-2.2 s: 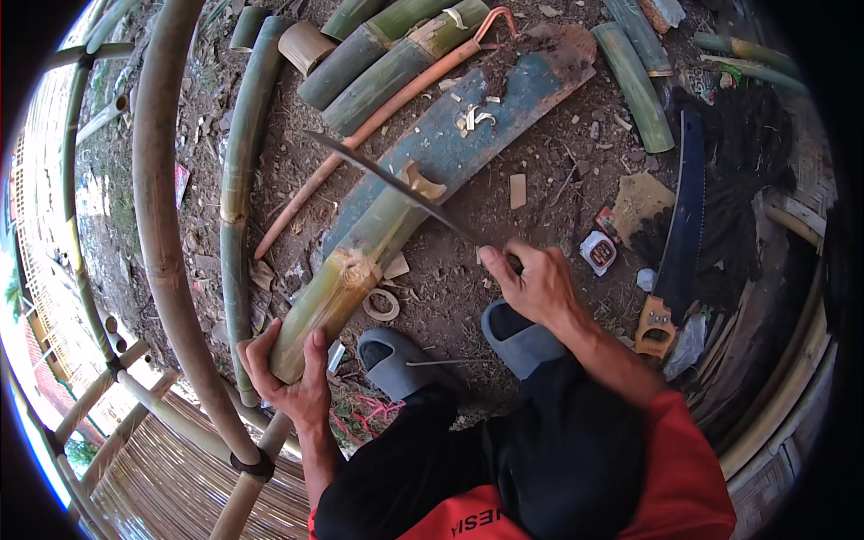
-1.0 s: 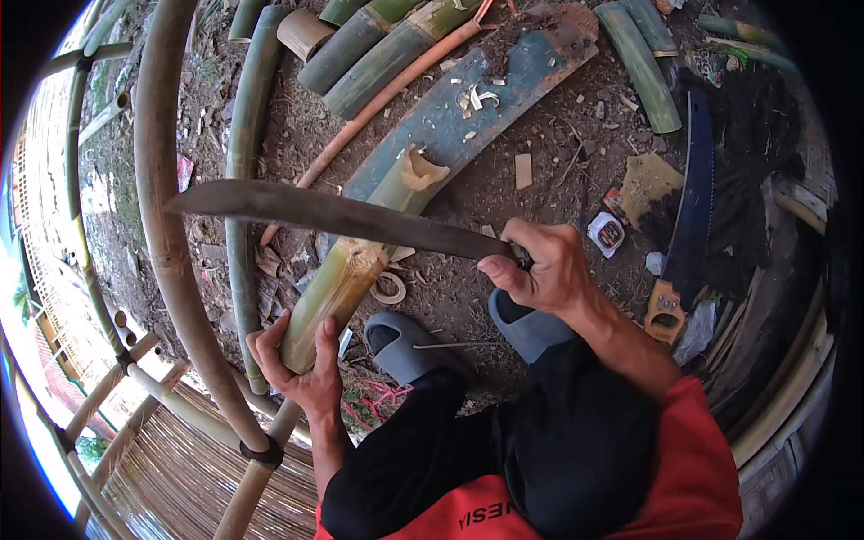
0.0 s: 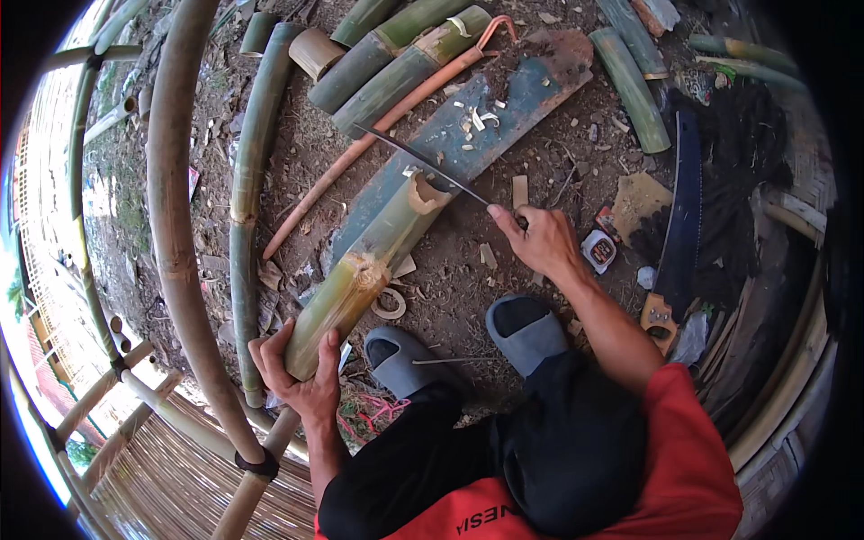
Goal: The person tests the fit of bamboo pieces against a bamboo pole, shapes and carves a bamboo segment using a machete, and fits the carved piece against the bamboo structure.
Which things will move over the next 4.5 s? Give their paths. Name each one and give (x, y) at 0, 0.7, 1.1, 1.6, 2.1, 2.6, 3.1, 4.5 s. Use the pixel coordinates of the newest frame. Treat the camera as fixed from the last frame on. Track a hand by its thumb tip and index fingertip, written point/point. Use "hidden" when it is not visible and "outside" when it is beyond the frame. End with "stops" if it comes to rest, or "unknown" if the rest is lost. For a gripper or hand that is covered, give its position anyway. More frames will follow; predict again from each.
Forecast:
machete: (435, 171) (390, 99) hidden hidden hidden hidden hidden (542, 114)
notched yellow-green bamboo segment: (365, 273) (237, 189) (256, 17) (262, 8) (260, 8) (261, 14) (317, 17) (361, 222)
left hand: (315, 325)/(285, 321) (195, 247)/(195, 240) (221, 70)/(116, 68) (232, 49)/(156, 41) (230, 55)/(158, 46) (231, 52)/(157, 46) (158, 45)/(148, 52) (381, 245)/(303, 225)
right hand: (494, 211)/(525, 230) (253, 110)/(292, 148) outside outside outside outside outside (561, 192)/(568, 204)

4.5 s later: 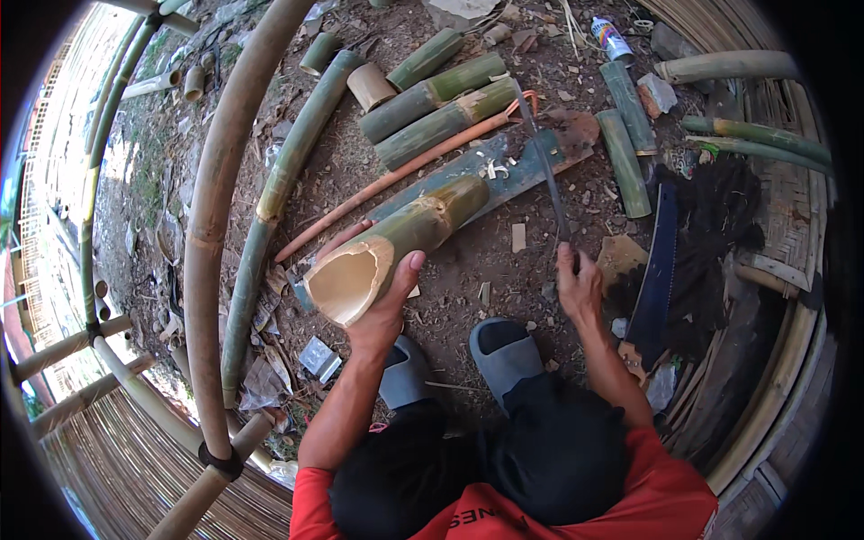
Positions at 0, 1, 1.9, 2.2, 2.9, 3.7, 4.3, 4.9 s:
machete: (551, 182) (481, 175) (470, 165) (562, 143) (482, 181) (496, 153) (502, 263) (418, 222)
notched yellow-green bamboo segment: (409, 236) (441, 240) (436, 235) (443, 236) (446, 249) (428, 246) (413, 282) (282, 321)
left hand: (422, 258)/(359, 228) (460, 277)/(405, 237) (452, 265)/(399, 227) (450, 270)/(395, 230) (456, 271)/(407, 234) (430, 283)/(371, 246) (417, 317)/(363, 275) (250, 384)/(206, 354)
right hand: (558, 248)/(561, 261) (527, 232)/(531, 263) (517, 220)/(531, 254) (541, 220)/(535, 255) (523, 229)/(536, 250) (530, 217)/(528, 249) (542, 305)/(551, 312) (463, 97)/(456, 64)

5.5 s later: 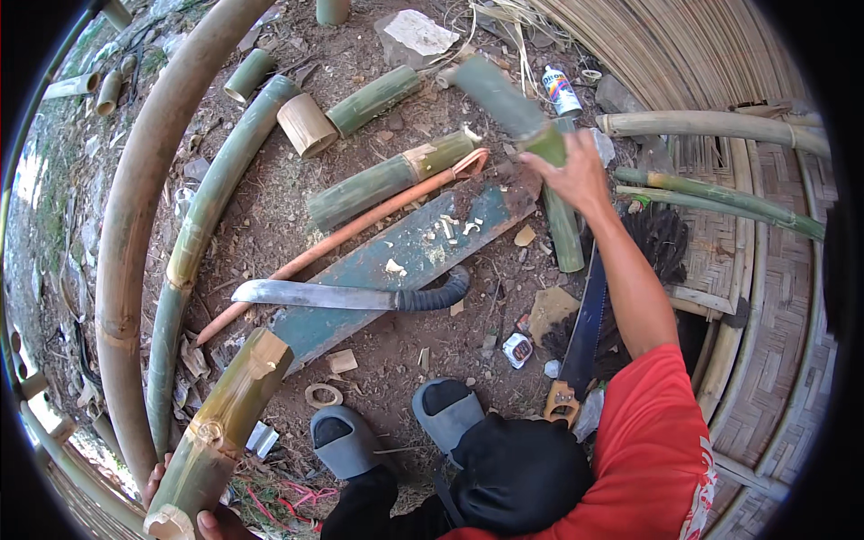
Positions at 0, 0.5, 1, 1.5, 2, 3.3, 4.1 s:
machete: (354, 297) (354, 297) (354, 297) (354, 297) (354, 297) (536, 259) (438, 227)
notched yellow-green bamboo segment: (219, 429) (244, 411) (213, 447) (241, 409) (260, 430) (368, 333) (387, 323)
green bamboo segment with node: (520, 115) (629, 222) stops
green bamboo segment with node: (393, 175) (369, 185) (513, 125) (621, 183) stops
short green bamboo piece: (374, 99) (374, 99) (374, 99) (374, 99) (444, 94) (629, 219) (629, 219)
left hand: (195, 513)/(145, 467) (226, 496)/(156, 450) (199, 524)/(156, 487) (221, 490)/(159, 441) (244, 499)/(196, 461) (372, 357)/(302, 326) (407, 347)/(345, 317)
right hand: (523, 161)/(558, 145) (408, 177)/(402, 136) (515, 163)/(533, 123) (415, 132)/(407, 93) (448, 112)/(468, 79) (502, 357)/(507, 332) (481, 297)/(469, 309)

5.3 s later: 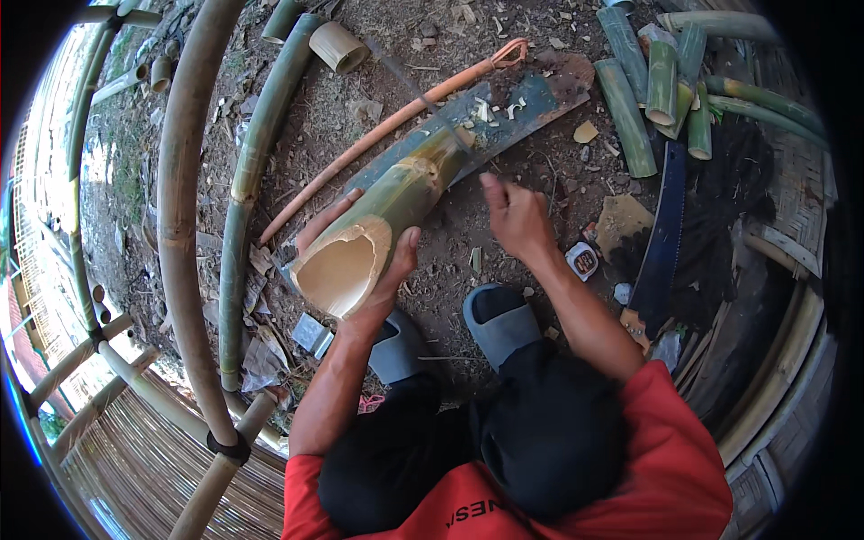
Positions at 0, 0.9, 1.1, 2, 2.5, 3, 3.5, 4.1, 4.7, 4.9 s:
machete: (432, 111) (429, 124) (448, 113) (416, 116) (426, 109) (488, 84) (464, 147) (469, 92) (422, 137) (446, 142)
notched yellow-green bamboo segment: (394, 205) (384, 209) (397, 205) (380, 214) (383, 207) (369, 214) (386, 210) (368, 214) (366, 214) (379, 213)
left hand: (417, 233)/(348, 199) (402, 238)/(336, 206) (414, 244)/(345, 208) (388, 243)/(325, 219) (387, 243)/(325, 217) (363, 250)/(305, 224) (381, 246)/(320, 222) (365, 259)/(302, 228) (361, 247)/(306, 222) (376, 255)/(314, 222)
right hand: (500, 175)/(505, 201) (481, 168)/(499, 204) (503, 173)/(506, 203) (484, 183)/(506, 211) (485, 180)/(500, 206) (511, 175)/(505, 205) (495, 199)/(506, 217) (502, 181)/(508, 202) (482, 191)/(504, 211) (497, 195)/(511, 210)

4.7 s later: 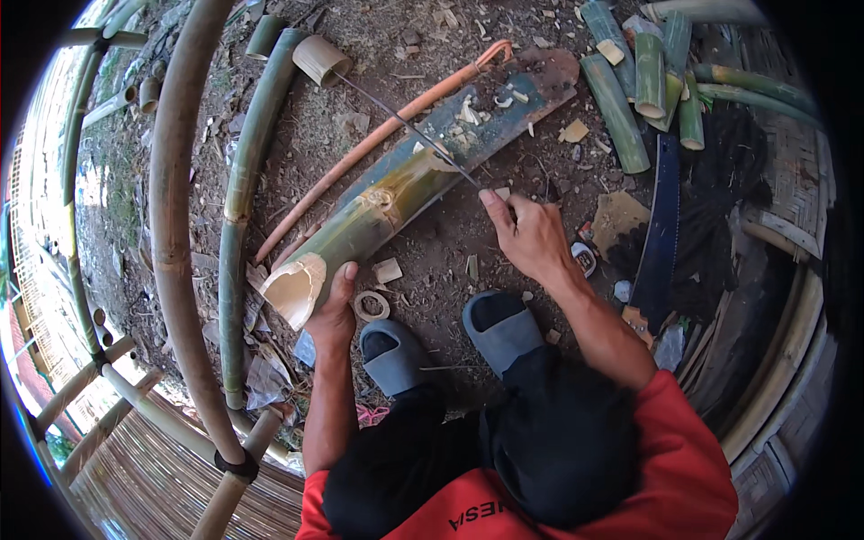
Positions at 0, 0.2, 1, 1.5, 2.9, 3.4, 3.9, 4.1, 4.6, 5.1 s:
machete: (421, 136) (446, 140) (435, 108) (437, 132) (451, 135) (427, 105) (450, 159) (426, 124) (440, 142) (446, 130)
notched yellow-green bamboo segment: (365, 221) (378, 219) (370, 228) (375, 231) (387, 231) (367, 221) (365, 220) (359, 222) (354, 224) (348, 238)
left hand: (361, 256)/(302, 231) (377, 264)/(311, 232) (370, 275)/(311, 253) (395, 268)/(326, 243) (390, 286)/(323, 246) (357, 278)/(294, 239) (344, 267)/(291, 230) (349, 275)/(292, 238) (350, 285)/(293, 247) (317, 266)/(267, 238)
right hand: (487, 192)/(510, 211) (503, 195)/(518, 210) (504, 207)/(513, 231) (494, 210)/(501, 232) (492, 192)/(506, 221) (499, 203)/(506, 223) (498, 202)/(516, 223) (498, 195)/(513, 216) (490, 194)/(511, 223) (497, 203)/(503, 232)

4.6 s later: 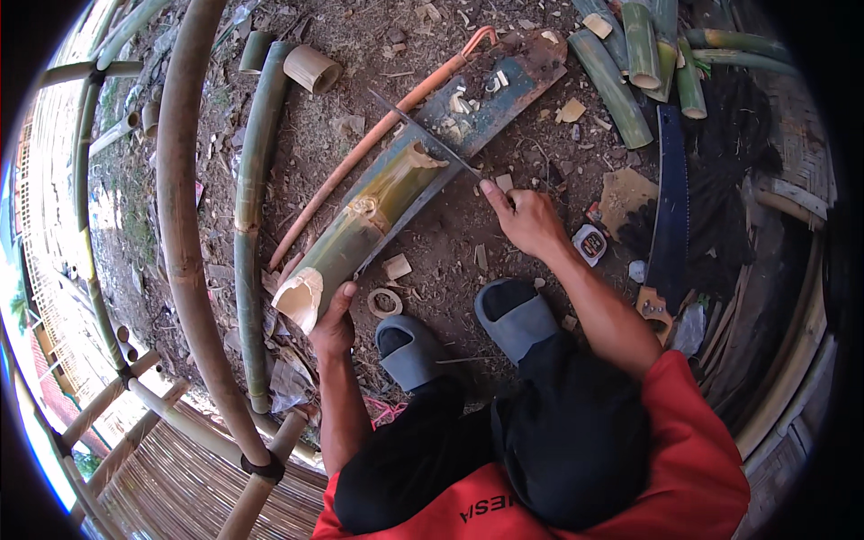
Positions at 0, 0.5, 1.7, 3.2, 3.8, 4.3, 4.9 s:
machete: (435, 140) (436, 128) (416, 143) (417, 143) (435, 121) (427, 150) (430, 156)
notched yellow-green bamboo segment: (356, 227) (350, 241) (365, 247) (377, 248) (373, 251) (368, 248) (383, 252)
left hand: (355, 285)/(302, 253) (321, 268)/(276, 246) (388, 288)/(307, 269) (386, 295)/(310, 275) (383, 295)/(307, 278) (376, 281)/(306, 268) (279, 376)/(333, 287)
right hand: (488, 187)/(513, 214) (493, 195)/(504, 223) (484, 198)/(502, 216) (487, 200)/(500, 220) (486, 201)/(492, 218) (488, 205)/(503, 222) (486, 211)/(494, 226)

